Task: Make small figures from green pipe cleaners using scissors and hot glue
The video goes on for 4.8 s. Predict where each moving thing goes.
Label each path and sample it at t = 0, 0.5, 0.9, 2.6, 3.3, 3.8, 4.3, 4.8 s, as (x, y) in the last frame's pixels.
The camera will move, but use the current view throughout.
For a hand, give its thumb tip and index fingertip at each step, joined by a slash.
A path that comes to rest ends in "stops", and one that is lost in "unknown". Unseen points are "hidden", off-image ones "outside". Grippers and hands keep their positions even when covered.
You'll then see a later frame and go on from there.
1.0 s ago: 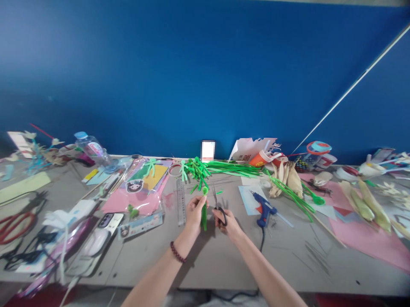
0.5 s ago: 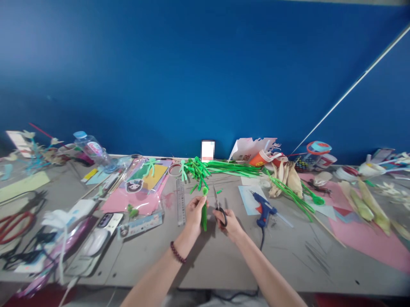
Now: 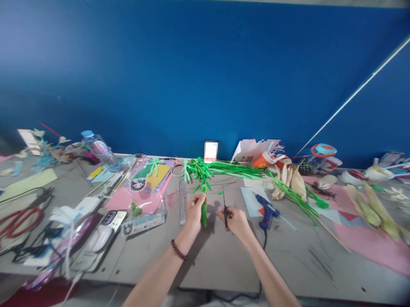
right hand: (217, 213)/(222, 218) (226, 219)/(231, 221) (224, 221)/(225, 217) (223, 199)/(223, 201) (229, 194)/(226, 196) (224, 198)/(223, 199) (222, 201)/(222, 203) (226, 199)/(226, 200)

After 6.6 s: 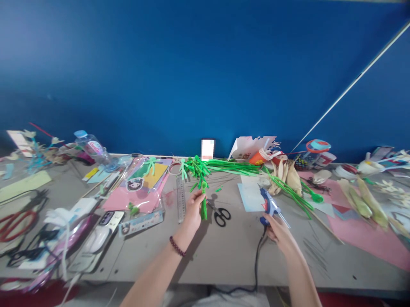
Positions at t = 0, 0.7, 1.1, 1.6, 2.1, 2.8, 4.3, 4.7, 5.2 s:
blue hot glue gun: (268, 205) (268, 202) (257, 196) (234, 204) (233, 207) stops
left hand: (206, 196)/(202, 192) (207, 195)/(203, 193) (209, 195)/(206, 195) (208, 196)/(206, 195) (210, 197)/(210, 197) stops
right hand: (262, 212)/(264, 219) (263, 208)/(261, 210) (259, 199)/(246, 197) (230, 205)/(227, 209) (226, 207)/(224, 215) (226, 207)/(228, 225) (227, 208)/(226, 218) (226, 209)/(229, 226) (227, 209)/(225, 214)

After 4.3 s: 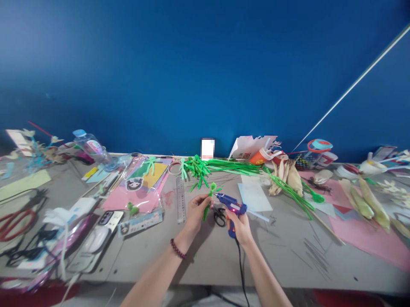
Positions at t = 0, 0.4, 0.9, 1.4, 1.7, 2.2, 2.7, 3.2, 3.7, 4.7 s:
right hand: (227, 209)/(226, 218) (226, 209)/(229, 226) (227, 210)/(225, 215) (227, 209)/(224, 216) (227, 209)/(224, 215) (227, 209)/(225, 216) (227, 208)/(225, 217) (227, 209)/(227, 218) (226, 210)/(229, 225) (227, 211)/(225, 217)

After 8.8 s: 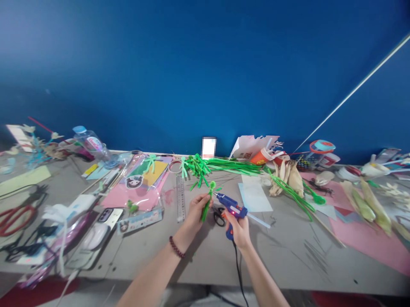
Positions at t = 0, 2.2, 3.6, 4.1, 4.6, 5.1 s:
green pipe cleaner figure: (208, 202) (205, 200) (169, 258) (200, 203) (200, 208) (199, 207)
blue hot glue gun: (233, 210) hidden (258, 210) stops
left hand: (211, 196)/(210, 199) (207, 194)/(205, 194) (172, 251)/(170, 248) (202, 199)/(199, 197) (202, 202)/(199, 201) (201, 203)/(199, 201)

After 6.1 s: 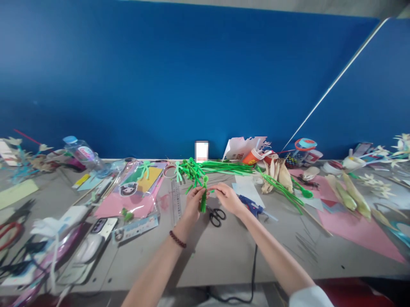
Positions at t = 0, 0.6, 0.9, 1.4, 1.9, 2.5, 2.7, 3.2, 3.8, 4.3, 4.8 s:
left hand: (206, 190)/(203, 190) (210, 196)/(207, 197) (212, 197)/(208, 198) (209, 195)/(206, 196) (208, 195)/(205, 196) (210, 196)/(206, 197) (210, 196)/(206, 197) (208, 195)/(206, 195) (206, 193)/(204, 193) (206, 194)/(203, 194) (210, 195)/(207, 196)
right hand: (216, 190)/(208, 191) (215, 195)/(215, 188) (215, 194)/(215, 188) (221, 186)/(218, 187) (219, 186)/(218, 193) (216, 191)/(218, 195) (216, 191)/(218, 196) (223, 185)/(219, 188) (248, 199)/(255, 214) (247, 210)/(257, 226) (238, 203)/(239, 204)

